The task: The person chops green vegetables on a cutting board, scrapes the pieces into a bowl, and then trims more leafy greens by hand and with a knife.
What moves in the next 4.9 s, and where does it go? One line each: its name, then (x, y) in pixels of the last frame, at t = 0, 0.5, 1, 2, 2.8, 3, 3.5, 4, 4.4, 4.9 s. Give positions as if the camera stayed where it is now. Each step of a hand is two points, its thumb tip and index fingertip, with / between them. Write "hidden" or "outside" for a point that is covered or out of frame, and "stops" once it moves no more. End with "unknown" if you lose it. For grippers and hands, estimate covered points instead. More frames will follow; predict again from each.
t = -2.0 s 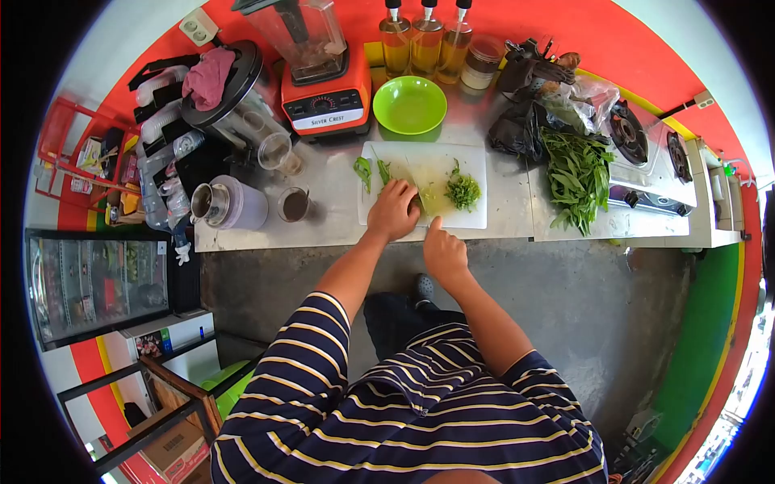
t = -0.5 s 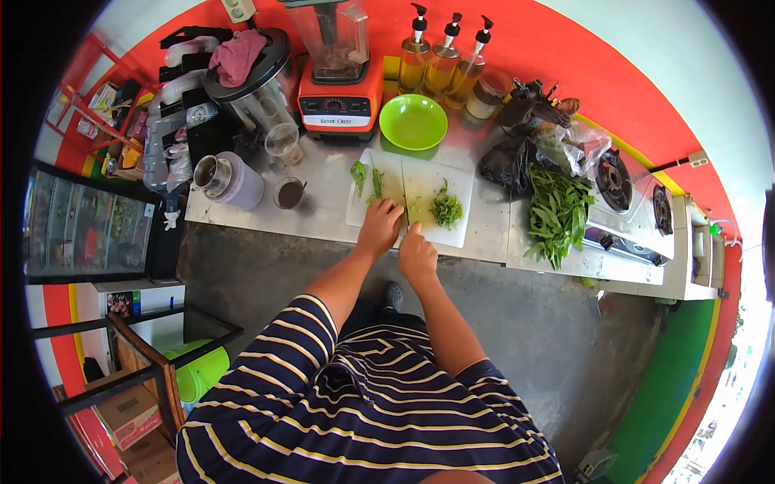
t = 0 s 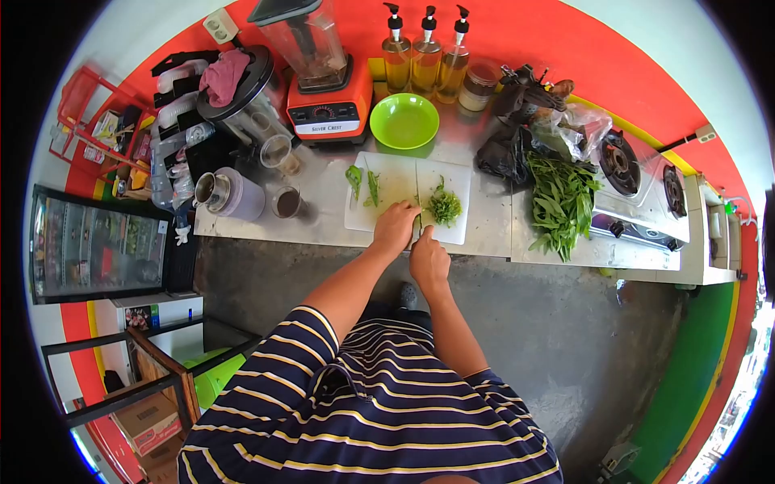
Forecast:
thin green vegetable stalks: (417, 218) (416, 220) (414, 221) (413, 217) (405, 219) stops
left hand: (409, 216)/(416, 211) (408, 215)/(412, 214) (408, 214)/(411, 214) (407, 213)/(409, 212) (403, 215)/(396, 212) (405, 217)/(392, 214) (406, 219)/(390, 215) (399, 220)/(391, 219) (395, 219)/(391, 216) (397, 217)/(395, 215)
right hand: (420, 240)/(429, 235) (419, 235)/(427, 226) (416, 244)/(426, 231) (416, 239)/(424, 227) (414, 235)/(422, 225) (414, 241)/(422, 231) (415, 235)/(422, 222) (422, 237)/(433, 227) (422, 235)/(433, 227) (418, 241)/(427, 232)

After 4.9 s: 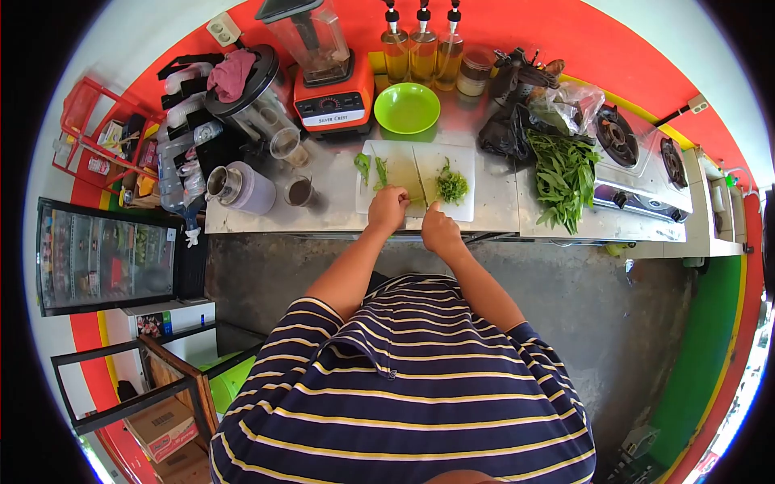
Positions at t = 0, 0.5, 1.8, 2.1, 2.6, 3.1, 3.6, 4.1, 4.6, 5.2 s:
kitchen knife: (424, 192) (422, 191) (417, 196) (414, 199) (415, 195) (414, 199) (412, 198) (410, 199) (408, 193) (406, 190)
right hand: (429, 221)/(436, 212) (429, 219)/(436, 210) (422, 227)/(431, 215) (416, 227)/(425, 216) (419, 224)/(428, 213) (416, 230)/(426, 219) (416, 230)/(425, 220) (415, 233)/(422, 224) (414, 224)/(421, 212) (412, 219)/(420, 208)

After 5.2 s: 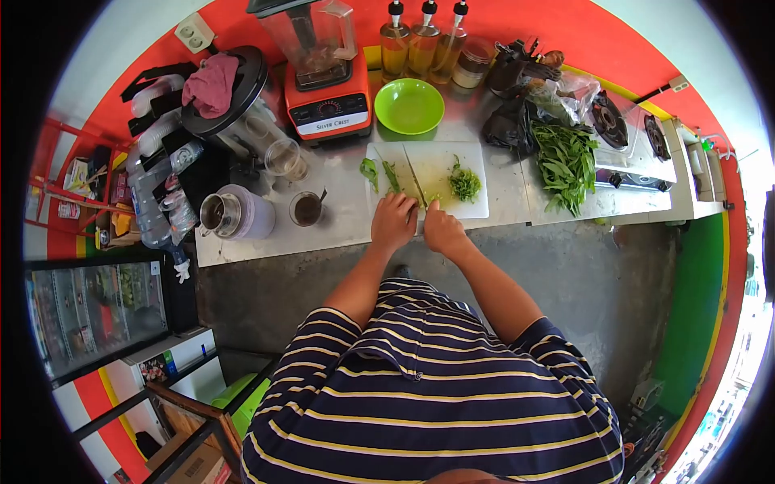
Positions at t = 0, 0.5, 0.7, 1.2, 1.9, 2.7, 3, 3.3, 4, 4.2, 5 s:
kitchen knife: (421, 194) (420, 197) (419, 195) (418, 194) (419, 204) (435, 200) (446, 198) (448, 199) (494, 192) (494, 191) (482, 195)
broad green leafy sprig: (369, 171) (369, 171) (369, 171) (369, 171) (369, 171) (369, 171) (369, 171) (369, 171) (370, 180) (371, 182) (406, 190)
right hand: (431, 223)/(437, 210) (431, 228)/(436, 217) (427, 221)/(434, 211) (428, 223)/(434, 213) (424, 233)/(431, 225) (439, 234)/(448, 223) (448, 228)/(458, 222) (453, 228)/(463, 222) (486, 223)/(490, 222) (486, 224)/(490, 222) (482, 230)/(487, 225)

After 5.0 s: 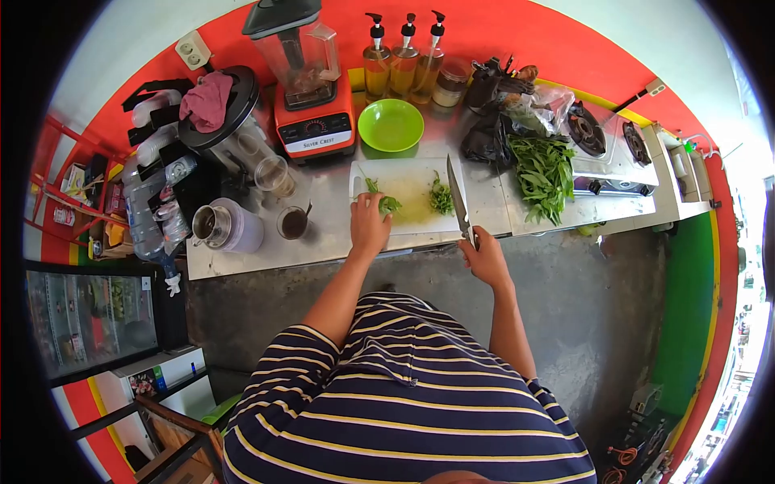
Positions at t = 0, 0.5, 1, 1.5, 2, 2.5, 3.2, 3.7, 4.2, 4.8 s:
kitchen knife: (460, 206) (454, 206) (432, 204) (417, 206) (414, 217) (409, 222) (407, 222) (406, 220) (404, 215) (421, 214)
broad green leafy sprig: (387, 204) (394, 201) (406, 218) (402, 218) (404, 220) (403, 222) (401, 225) (400, 224) (400, 220) (406, 224)
left hand: (389, 214)/(382, 193) (401, 204)/(395, 184) (411, 215)/(411, 208) (402, 217)/(403, 208) (408, 219)/(406, 211) (407, 219)/(406, 212) (404, 221)/(402, 216) stops
right hand: (461, 239)/(466, 236) (458, 240)/(463, 232) (441, 235)/(445, 230) (422, 230)/(430, 222) (424, 243)/(431, 237) (416, 252)/(422, 243) (415, 248)/(421, 243) (415, 245)/(420, 236) (414, 241)/(419, 231) (430, 243)/(436, 233)

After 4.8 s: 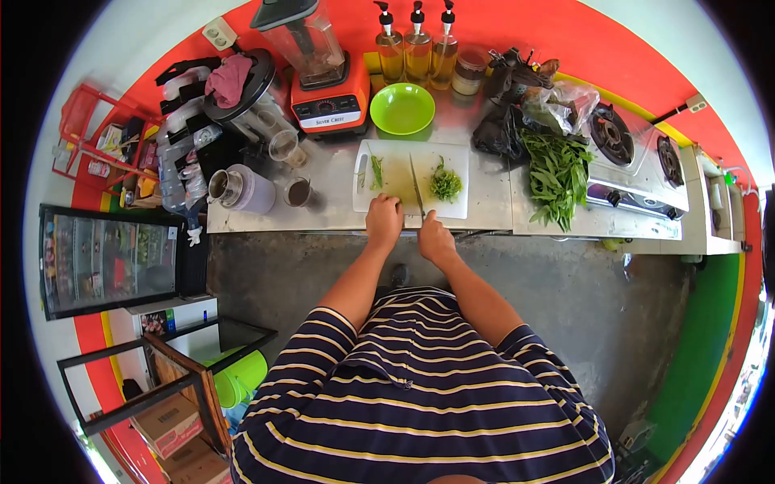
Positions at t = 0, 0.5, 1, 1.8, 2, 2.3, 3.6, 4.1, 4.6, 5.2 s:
kitchen knife: (419, 197) (426, 190) (416, 182) (406, 188) (406, 195) (406, 193) (403, 197) (401, 195) (400, 193) (400, 203)
right hand: (423, 227)/(431, 218) (433, 221)/(442, 209) (418, 210)/(428, 200) (414, 214)/(420, 205) (412, 223)/(419, 213) (412, 220)/(419, 210) (412, 226)/(418, 216) (411, 222)/(416, 213) (411, 219)/(417, 209) (409, 232)/(415, 221)

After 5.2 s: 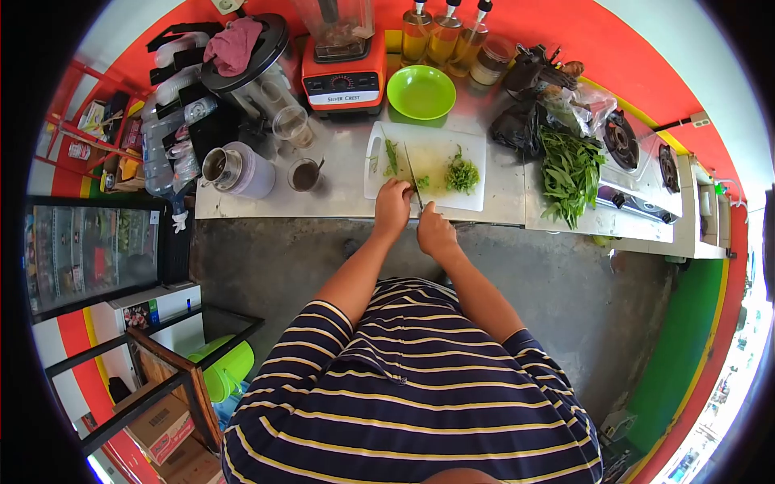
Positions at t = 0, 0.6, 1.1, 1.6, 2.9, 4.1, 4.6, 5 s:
kitchen knife: (417, 191) (415, 187) (413, 186) (412, 184) (438, 180) (425, 187) stops
left hand: (409, 189)/(409, 187) (411, 188)/(411, 185) (409, 188)/(410, 186) (410, 195)/(409, 191) (423, 182)/(423, 182) (419, 184)/(418, 182) stops
right hand: (425, 223)/(432, 212) (425, 216)/(432, 205) (423, 216)/(430, 203) (423, 214)/(429, 201) (444, 209)/(451, 198) (435, 219)/(442, 209) (431, 215)/(438, 206) (428, 212)/(435, 200)

